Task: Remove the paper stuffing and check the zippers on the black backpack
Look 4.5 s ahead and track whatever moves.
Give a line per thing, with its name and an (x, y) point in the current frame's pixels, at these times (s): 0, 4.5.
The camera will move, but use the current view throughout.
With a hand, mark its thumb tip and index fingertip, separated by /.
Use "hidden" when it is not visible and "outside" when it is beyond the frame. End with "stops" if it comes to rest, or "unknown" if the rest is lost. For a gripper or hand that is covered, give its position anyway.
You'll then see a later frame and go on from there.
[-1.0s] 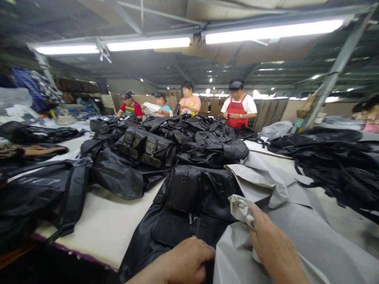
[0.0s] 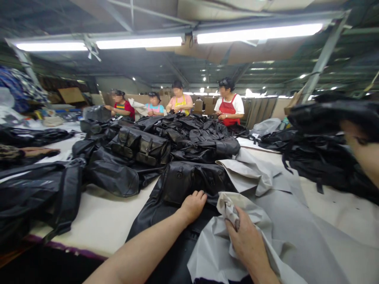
crumpled sheet of gray stuffing paper: (231, 238) (222, 210)
left hand: (202, 201)/(207, 196) (193, 192)/(195, 191)
right hand: (229, 218)/(233, 207) (188, 211)/(183, 204)

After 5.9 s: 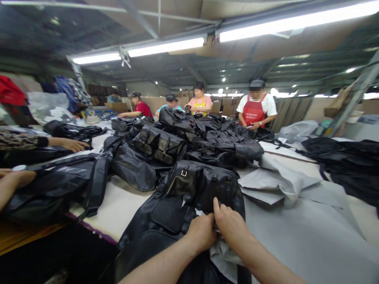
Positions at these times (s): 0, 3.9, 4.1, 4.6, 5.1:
black backpack with two buckled pockets: (187, 225) (196, 230) (191, 228) (192, 227) (188, 225)
left hand: (213, 230)/(216, 222) (229, 222)/(235, 210) (210, 238)/(219, 232) (203, 209)/(210, 205) (203, 207)/(209, 206)
right hand: (224, 213)/(215, 199) (234, 213)/(231, 195) (234, 219)/(233, 199) (211, 233)/(219, 219) unknown

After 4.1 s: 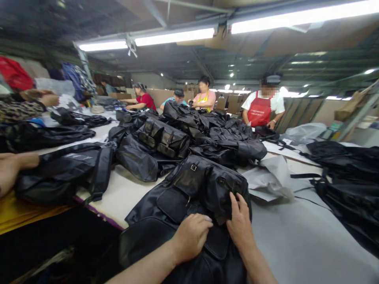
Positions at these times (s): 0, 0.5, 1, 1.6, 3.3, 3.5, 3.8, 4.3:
black backpack with two buckled pockets: (189, 219) (190, 218) (187, 215) (188, 217) (187, 232) (187, 246) (193, 243) (197, 231)
left hand: (207, 229)/(215, 225) (202, 203)/(208, 199) (202, 200)/(208, 200) (199, 202)/(206, 199) (142, 277)/(150, 251) outside/(147, 281) (188, 215)/(190, 211) (224, 194)/(224, 199)
right hand: (231, 213)/(232, 195) (208, 224)/(217, 213) unknown

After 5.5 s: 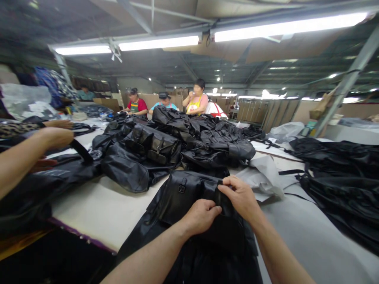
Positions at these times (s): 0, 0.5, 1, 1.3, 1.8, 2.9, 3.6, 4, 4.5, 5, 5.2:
black backpack with two buckled pockets: (192, 237) (194, 236) (194, 237) (195, 236) (194, 236) (194, 236) (193, 236) (193, 236) (191, 248) stops
left hand: (221, 209)/(213, 219) (220, 207)/(224, 212) (222, 206)/(222, 214) (223, 207)/(221, 214) (222, 206)/(221, 215) (220, 205)/(221, 211) (217, 208)/(222, 213) (217, 207)/(221, 213) (219, 207)/(218, 212) stops
right hand: (220, 188)/(220, 190) (227, 234)/(220, 229) (228, 240)/(219, 234) (230, 243)/(220, 238) (229, 241)/(220, 236) (230, 209)/(227, 205) (221, 208)/(225, 221) (221, 197)/(225, 201) (218, 195)/(221, 195) (221, 199)/(220, 198) (223, 202)/(221, 200)

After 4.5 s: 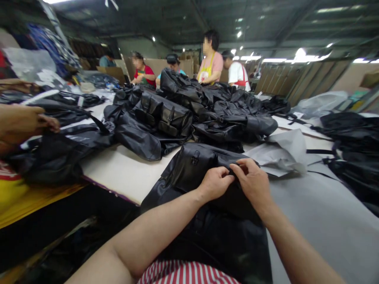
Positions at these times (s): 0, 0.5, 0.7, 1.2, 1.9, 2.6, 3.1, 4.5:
black backpack with two buckled pockets: (204, 209) (205, 209) (206, 208) (202, 205) (201, 207) (201, 206) (192, 202) (203, 202)
left hand: (234, 178)/(232, 182) (231, 180)/(231, 185) (230, 179)/(232, 183) (231, 180)/(229, 186) (229, 183)/(227, 188) (231, 183)/(229, 187) (137, 223)/(140, 220) (193, 166)/(195, 164)
right hand: (234, 166)/(236, 167) (237, 170)/(235, 169) (239, 173)/(236, 171) (234, 175)/(235, 170) (231, 174)/(233, 167) (238, 161)/(240, 163) (174, 232)/(167, 228) (199, 177)/(195, 176)

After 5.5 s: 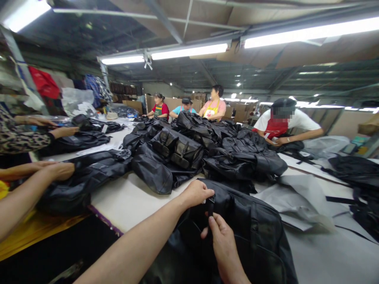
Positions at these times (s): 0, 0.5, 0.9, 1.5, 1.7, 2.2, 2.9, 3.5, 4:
left hand: (214, 191)/(207, 199) (211, 218)/(207, 214) (207, 211)/(204, 219) (211, 196)/(208, 209) (214, 202)/(210, 207) (212, 205)/(209, 209) (209, 204)/(209, 208) stops
right hand: (209, 213)/(205, 213) (211, 197)/(212, 195) (209, 188)/(210, 190) (215, 231)/(207, 225) (212, 233)/(205, 227) (213, 233)/(205, 229) (216, 206)/(211, 206) (213, 193)/(212, 195) (212, 196)/(211, 195)

